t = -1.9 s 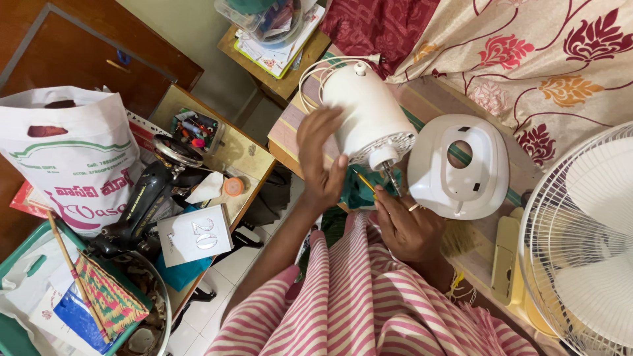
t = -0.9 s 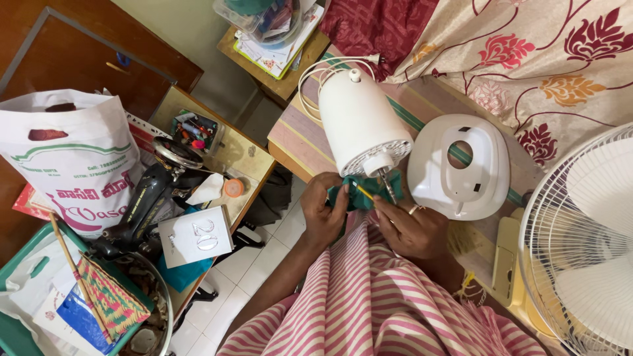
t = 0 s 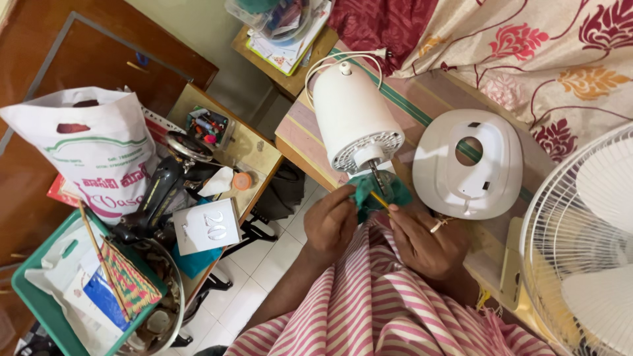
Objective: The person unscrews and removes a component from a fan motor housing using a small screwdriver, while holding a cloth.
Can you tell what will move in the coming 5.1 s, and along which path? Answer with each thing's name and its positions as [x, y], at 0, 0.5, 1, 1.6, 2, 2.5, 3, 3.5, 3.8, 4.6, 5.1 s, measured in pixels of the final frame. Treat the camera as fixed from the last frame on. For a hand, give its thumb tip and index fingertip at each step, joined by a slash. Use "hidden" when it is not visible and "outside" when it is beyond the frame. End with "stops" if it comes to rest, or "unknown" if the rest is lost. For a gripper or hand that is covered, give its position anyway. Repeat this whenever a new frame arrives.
small yellow screwdriver: [385, 204] [369, 192] [369, 190] [358, 184] [351, 172] [361, 170] [356, 180] [353, 175] [354, 181] [352, 182] [350, 174]
teal cloth: [376, 194] [369, 193] [358, 184] [332, 187] [330, 191] [344, 194] [335, 199] [351, 194] [346, 194] [337, 194] [329, 195]
white fan motor housing: [356, 118] [356, 118] [356, 118] [353, 128] [348, 127] [351, 122] [348, 131] [335, 123] [335, 123] [335, 123] [350, 125]
left hand: [356, 202]/[348, 201] [356, 201]/[349, 198] [351, 201]/[346, 193] [354, 132]/[379, 115] [351, 128]/[374, 110] [352, 128]/[374, 108] [339, 126]/[353, 103] [343, 176]/[335, 170] [340, 183]/[336, 175] [340, 189]/[332, 172] [351, 140]/[376, 115]
right hand: [396, 218]/[395, 206] [384, 215]/[375, 197] [376, 207]/[378, 192] [368, 207]/[363, 188] [366, 201]/[359, 172] [367, 182]/[377, 174] [361, 196]/[371, 177] [369, 201]/[360, 175] [362, 204]/[361, 180] [358, 199]/[360, 181] [359, 199]/[358, 175]

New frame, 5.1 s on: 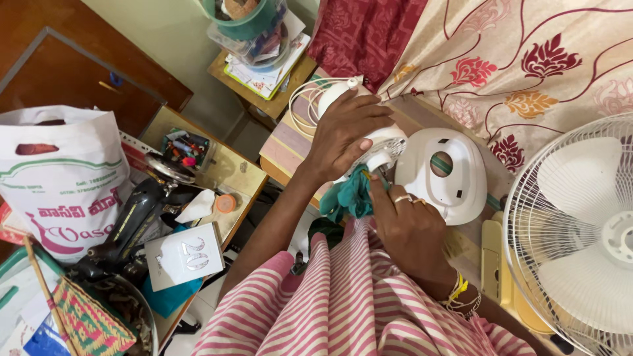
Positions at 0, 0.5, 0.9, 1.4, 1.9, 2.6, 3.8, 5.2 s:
small yellow screwdriver: [368, 176] [368, 172] [369, 173] [369, 175] [375, 192] [390, 201] [452, 207] [396, 209]
teal cloth: [349, 197] [358, 189] [359, 192] [361, 193] [362, 195] [369, 204] [381, 209] [384, 186]
left hand: [372, 142]/[389, 121] [357, 178]/[342, 166] [355, 180]/[345, 177] [350, 187]/[350, 176] [341, 195]/[347, 195] [358, 189]/[361, 182] [346, 199]/[342, 202] [383, 206]/[385, 197]
right hand: [377, 199]/[375, 176] [376, 194]/[375, 172] [377, 195]/[371, 173] [373, 191]/[376, 176] [382, 209]/[384, 191] [399, 218]/[400, 199] [435, 202]/[438, 199] [397, 218]/[403, 201]

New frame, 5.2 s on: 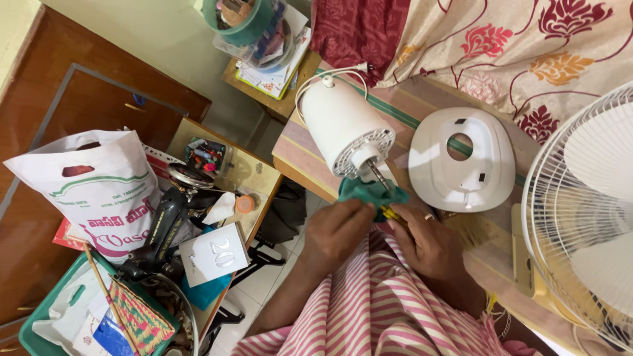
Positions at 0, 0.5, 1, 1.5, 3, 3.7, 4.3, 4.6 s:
small yellow screwdriver: [391, 215] [376, 196] [362, 182] [356, 180] [367, 193] [353, 182] [366, 192] [359, 184]
teal cloth: [370, 194] [355, 199] [348, 199] [343, 202] [357, 193] [342, 199] [349, 199] [359, 197]
left hand: [372, 214]/[371, 206] [318, 139]/[350, 113] [339, 138]/[372, 122] [339, 137]/[373, 124] [356, 189]/[349, 186] [343, 149]/[369, 116] [352, 193]/[336, 161] [354, 180]/[343, 175]
right hand: [392, 223]/[396, 205] [382, 207]/[385, 191] [379, 201]/[368, 182] [361, 212]/[363, 182] [371, 208]/[372, 189] [371, 208]/[360, 183] [362, 198]/[365, 181] [365, 201]/[366, 184]

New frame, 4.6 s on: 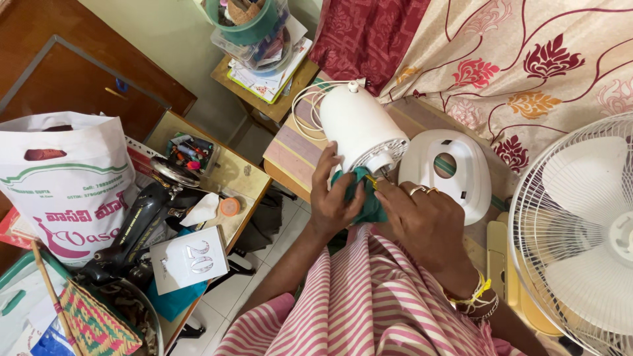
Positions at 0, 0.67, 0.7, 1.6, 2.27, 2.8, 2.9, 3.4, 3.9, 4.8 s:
small yellow screwdriver: [374, 182] [391, 202] [392, 200] [382, 178] [375, 174] [389, 186] [390, 191] [390, 183] [377, 173] [392, 180]
left hand: [359, 181]/[351, 175] [364, 198]/[358, 189] [364, 197]/[358, 188] [364, 149]/[391, 124] [367, 179]/[352, 160] [355, 177]/[351, 171] [355, 178]/[349, 172] [359, 172]/[353, 166] [360, 146]/[384, 124] [350, 154]/[359, 128]
right hand: [378, 199]/[382, 182] [391, 211]/[396, 197] [392, 210]/[397, 196] [393, 196]/[386, 178] [391, 197]/[379, 175] [387, 188]/[389, 175] [391, 195]/[393, 182] [392, 191]/[394, 178] [380, 188]/[383, 174] [389, 183]/[388, 170]

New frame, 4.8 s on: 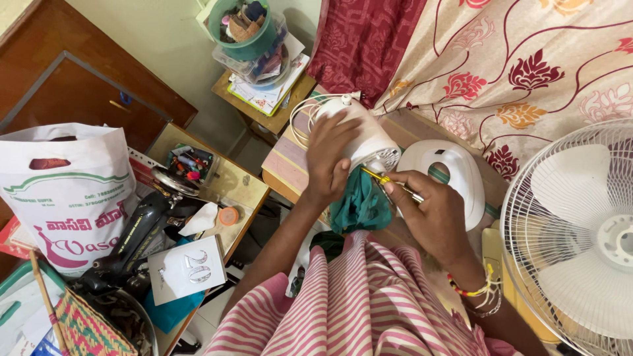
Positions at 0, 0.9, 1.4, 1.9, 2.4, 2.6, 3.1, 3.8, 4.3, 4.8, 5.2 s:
small yellow screwdriver: [390, 183] [390, 183] [396, 198] [448, 215] [480, 227] [457, 219] [461, 207] [440, 201] [413, 180] [402, 176] [392, 162]
teal cloth: [361, 205] [371, 201] [368, 203] [406, 181] [446, 220] [433, 206] [428, 186] [421, 191] [390, 194] [385, 193] [382, 192]
left hand: [349, 158]/[358, 134] [355, 178]/[353, 171] [355, 191]/[358, 182] [411, 201]/[410, 192] [442, 210]/[446, 198] [419, 186]/[422, 177] [421, 205]/[424, 197] [413, 215]/[415, 201] [361, 146]/[390, 131] [365, 144]/[388, 135] [372, 150]/[388, 138]
right hand: [386, 186]/[385, 174] [388, 191]/[388, 175] [395, 204]/[393, 186] [449, 219]/[461, 214] [481, 234]/[497, 227] [458, 227]/[470, 214] [458, 212]/[471, 201] [438, 205]/[438, 193] [410, 186]/[413, 171] [406, 189]/[410, 177] [407, 186]/[396, 164]

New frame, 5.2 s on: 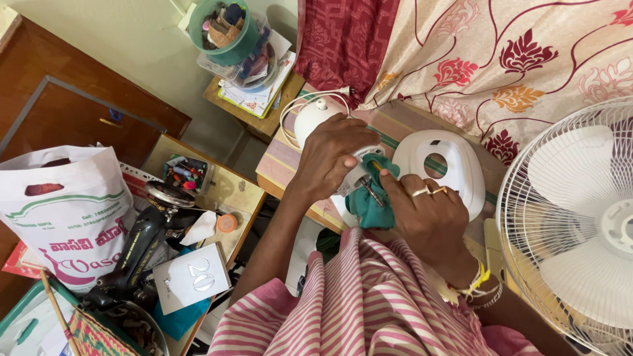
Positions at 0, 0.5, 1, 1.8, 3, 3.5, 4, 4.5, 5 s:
small yellow screwdriver: [379, 167] [391, 175] [396, 174] [402, 179] [399, 171] [384, 177] [388, 178] [385, 169] [392, 174]
left hand: [354, 159]/[374, 141] [358, 158]/[376, 141] [355, 153]/[373, 141] [354, 154]/[372, 141] [357, 147]/[371, 138] [357, 147]/[371, 138] [359, 149]/[373, 140] stops
right hand: [395, 190]/[383, 168] [399, 171]/[392, 185] [399, 183]/[401, 164] [400, 184]/[402, 168] [404, 179]/[401, 166] [391, 193]/[393, 174] [393, 192]/[395, 175] [397, 179]/[398, 181] [397, 180]/[392, 168]

